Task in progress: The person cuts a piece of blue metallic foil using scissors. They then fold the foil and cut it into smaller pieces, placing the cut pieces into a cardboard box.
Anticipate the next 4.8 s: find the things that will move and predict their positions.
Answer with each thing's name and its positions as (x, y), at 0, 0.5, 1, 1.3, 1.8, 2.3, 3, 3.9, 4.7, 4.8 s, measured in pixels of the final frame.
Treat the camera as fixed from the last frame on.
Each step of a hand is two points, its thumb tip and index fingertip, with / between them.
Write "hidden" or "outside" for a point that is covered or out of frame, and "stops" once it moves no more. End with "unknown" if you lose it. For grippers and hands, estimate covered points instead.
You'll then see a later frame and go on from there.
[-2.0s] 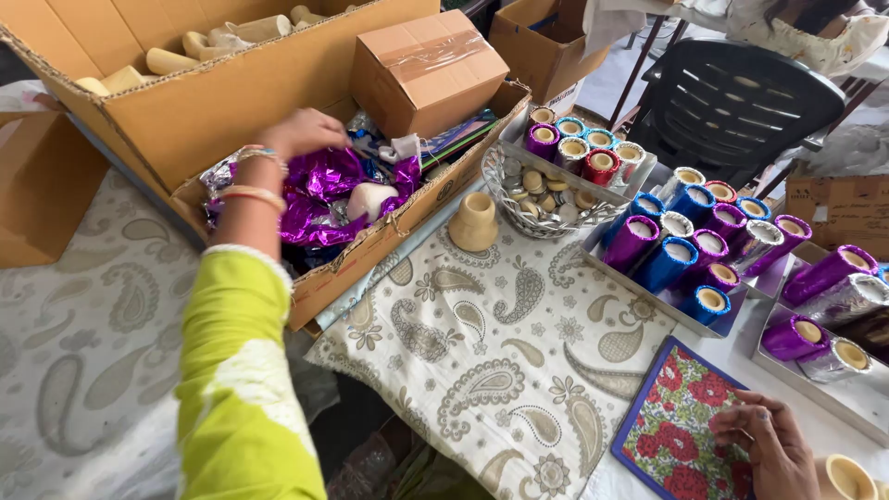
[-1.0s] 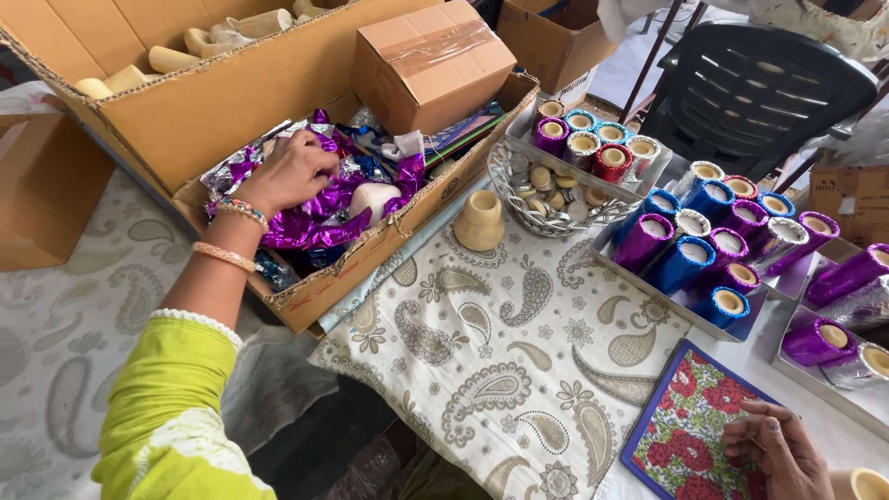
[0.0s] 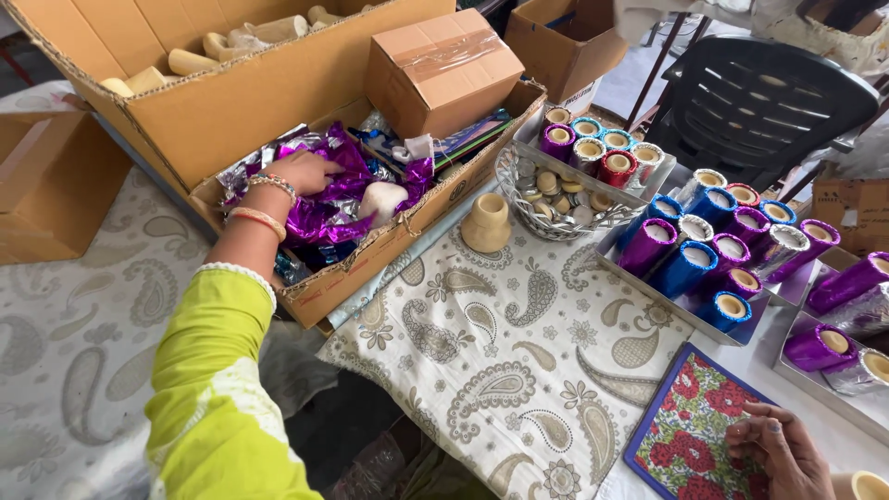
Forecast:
blue metallic foil sheet: hidden hidden hidden (382, 145) (422, 62) (793, 394) (778, 442) (812, 497) outside outside
blue metallic foil sheet: hidden hidden hidden (382, 145) (421, 62) (805, 397) (787, 445) (797, 472) (869, 408) (875, 403)
crumpled purple foil: (331, 192) (301, 182) (310, 182) (394, 249) stops
left hand: (325, 181)/(343, 173) (377, 136)/(387, 136) (373, 158)/(378, 155) (362, 105)/(367, 107) outside (812, 370)/(848, 370) (760, 371)/(758, 354) (791, 439)/(813, 413) (838, 344)/outside (817, 306)/(883, 276)
right hand: (774, 420)/(750, 408) (778, 423)/(755, 410) (771, 422)/(746, 408) (774, 421)/(746, 408) (774, 418)/(749, 405) (848, 462)/(835, 408) (853, 475)/(842, 439) (855, 476)/outside outside outside

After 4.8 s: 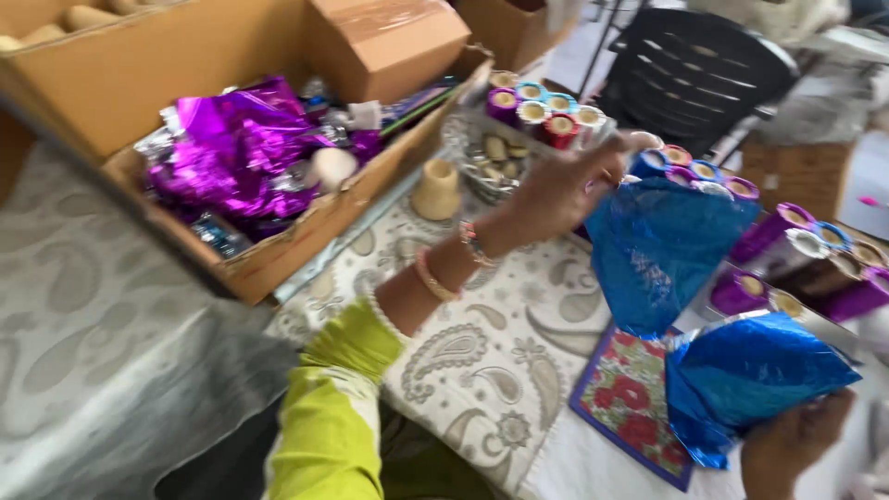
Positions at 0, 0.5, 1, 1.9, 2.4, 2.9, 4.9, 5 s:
blue metallic foil sheet: (743, 375) (628, 326) (698, 310) (664, 317) (661, 322) (652, 326) (613, 359) (614, 364)
blue metallic foil sheet: (660, 250) (558, 246) (537, 269) (146, 150) (135, 166) (134, 176) hidden hidden
left hand: (613, 184)/(647, 143) (480, 258)/(516, 206) (516, 244)/(516, 255) (182, 168)/(174, 173) (182, 167)/(179, 164) (247, 224)/(234, 194) (325, 214)/(329, 189) (338, 211)/(341, 187)
right hand: (791, 393)/(799, 382) (658, 321)/(653, 297) (747, 303)/(742, 294) (715, 293)/(705, 293) (710, 292)/(699, 295) (707, 293)/(698, 311) (647, 306)/(653, 304) (647, 309)/(652, 306)

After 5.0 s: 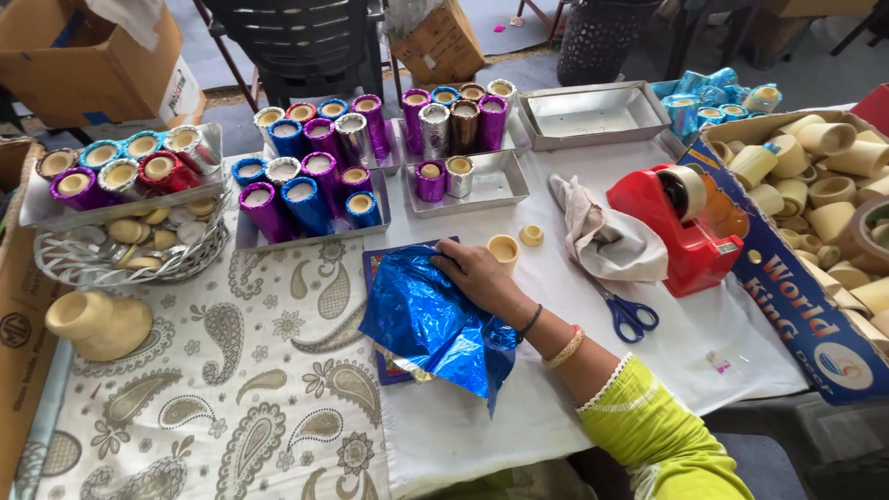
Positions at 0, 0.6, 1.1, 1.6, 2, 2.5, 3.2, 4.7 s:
blue metallic foil sheet: (435, 322) (427, 320) (426, 271) (414, 255) (406, 235) (419, 259) (427, 230) (415, 241)
left hand: (75, 347)/(64, 318) (399, 246)/(387, 248) (351, 222)/(345, 244) (341, 210)/(345, 214) (338, 207)/(329, 196) (458, 307)/(453, 258) (398, 244)/(391, 233) (363, 211)/(397, 172)
right hand: (433, 260)/(439, 254) (433, 268)/(429, 252) (489, 220)/(489, 226) (494, 216)/(490, 206) (487, 215)/(498, 169) (488, 219)/(490, 185) (451, 258)/(447, 232) (475, 240)/(469, 220)

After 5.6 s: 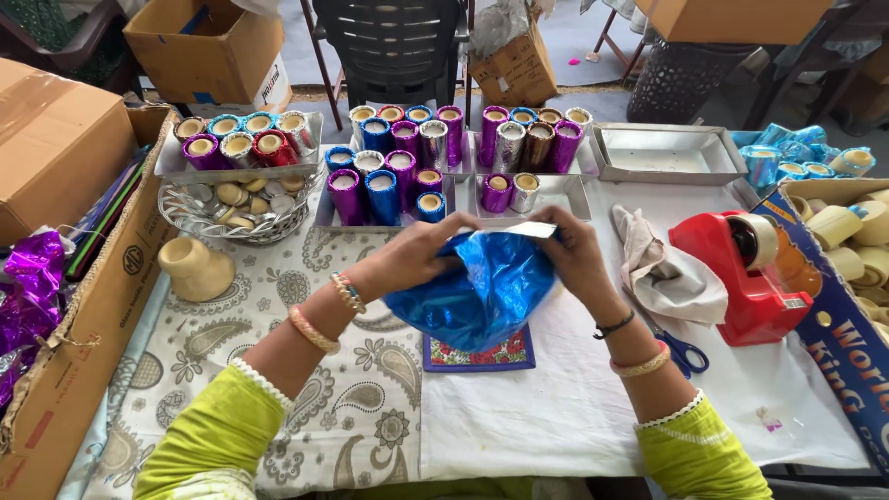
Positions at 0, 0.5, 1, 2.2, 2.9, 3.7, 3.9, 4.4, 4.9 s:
blue metallic foil sheet: (479, 289) (463, 251) (458, 253) (447, 223) (443, 273) (462, 271) (471, 273) (476, 269) (459, 267)
left hand: (460, 261)/(477, 227) (366, 232)/(367, 224) (332, 239)/(331, 247) (314, 195)/(308, 205) (330, 251)/(322, 244) (479, 224)/(473, 219) (492, 220)/(482, 219) (496, 224)/(471, 221) (481, 228)/(476, 217)
right hand: (529, 239)/(526, 228) (581, 222)/(576, 226) (590, 231)/(586, 237) (572, 181)/(567, 194) (545, 213)/(551, 221) (560, 211)/(565, 216) (568, 214)/(572, 218) (593, 232)/(592, 230) (683, 367)/(689, 342)

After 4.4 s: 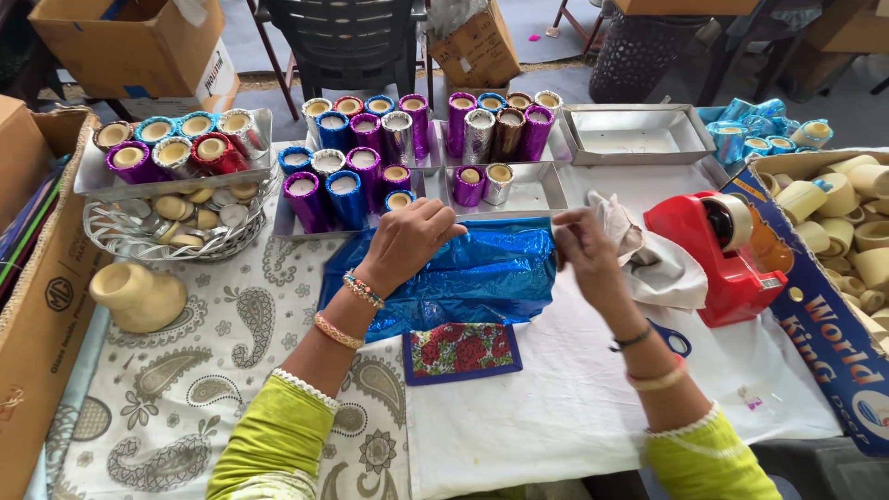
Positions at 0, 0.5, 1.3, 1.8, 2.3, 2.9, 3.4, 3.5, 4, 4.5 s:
blue metallic foil sheet: (447, 278) (428, 278) (418, 279) (422, 293) (422, 281) (449, 297) (448, 296) (454, 299) (464, 302) (469, 296)
blue-handled scissors: (672, 339) (647, 336) (604, 349) (605, 357) (613, 346) (597, 345) (583, 344) (581, 340) (570, 329) (569, 326)
left hand: (465, 228)/(438, 226) (449, 234)/(443, 223) (421, 273)/(431, 257) (428, 275)/(435, 261) (427, 274)/(439, 260) (447, 290)/(461, 277) (457, 291)/(467, 278) (459, 292)/(469, 278) (467, 293)/(475, 279) (474, 293)/(480, 283)
right hand: (564, 229)/(563, 227) (655, 357)/(660, 331) (624, 387)/(594, 353) (637, 404)/(596, 361) (643, 392)/(603, 352) (627, 388)/(587, 347) (621, 397)/(582, 352) (619, 393)/(581, 347) (612, 381)/(578, 343) (608, 379)/(575, 341)

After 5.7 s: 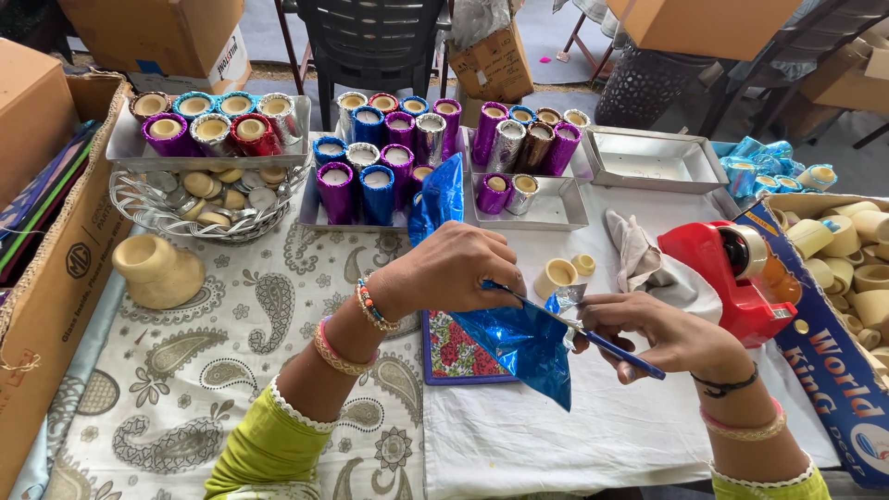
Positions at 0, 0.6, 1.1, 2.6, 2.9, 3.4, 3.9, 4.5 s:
blue metallic foil sheet: (500, 331) (503, 320) (501, 317) (506, 312) (514, 321) (518, 328) (532, 335) (544, 342)
left hand: (517, 306)/(515, 296) (496, 299)/(496, 280) (505, 297)/(499, 282) (500, 294)/(495, 281) (505, 301)/(496, 289) (496, 293)/(508, 254) (501, 294)/(494, 277) (508, 306)/(504, 284)
right hand: (621, 387)/(579, 350) (619, 385)/(576, 341) (614, 380)/(570, 332) (610, 385)/(561, 327) (608, 384)/(564, 331) (604, 381)/(571, 334) (607, 381)/(567, 329) (599, 381)/(552, 322)

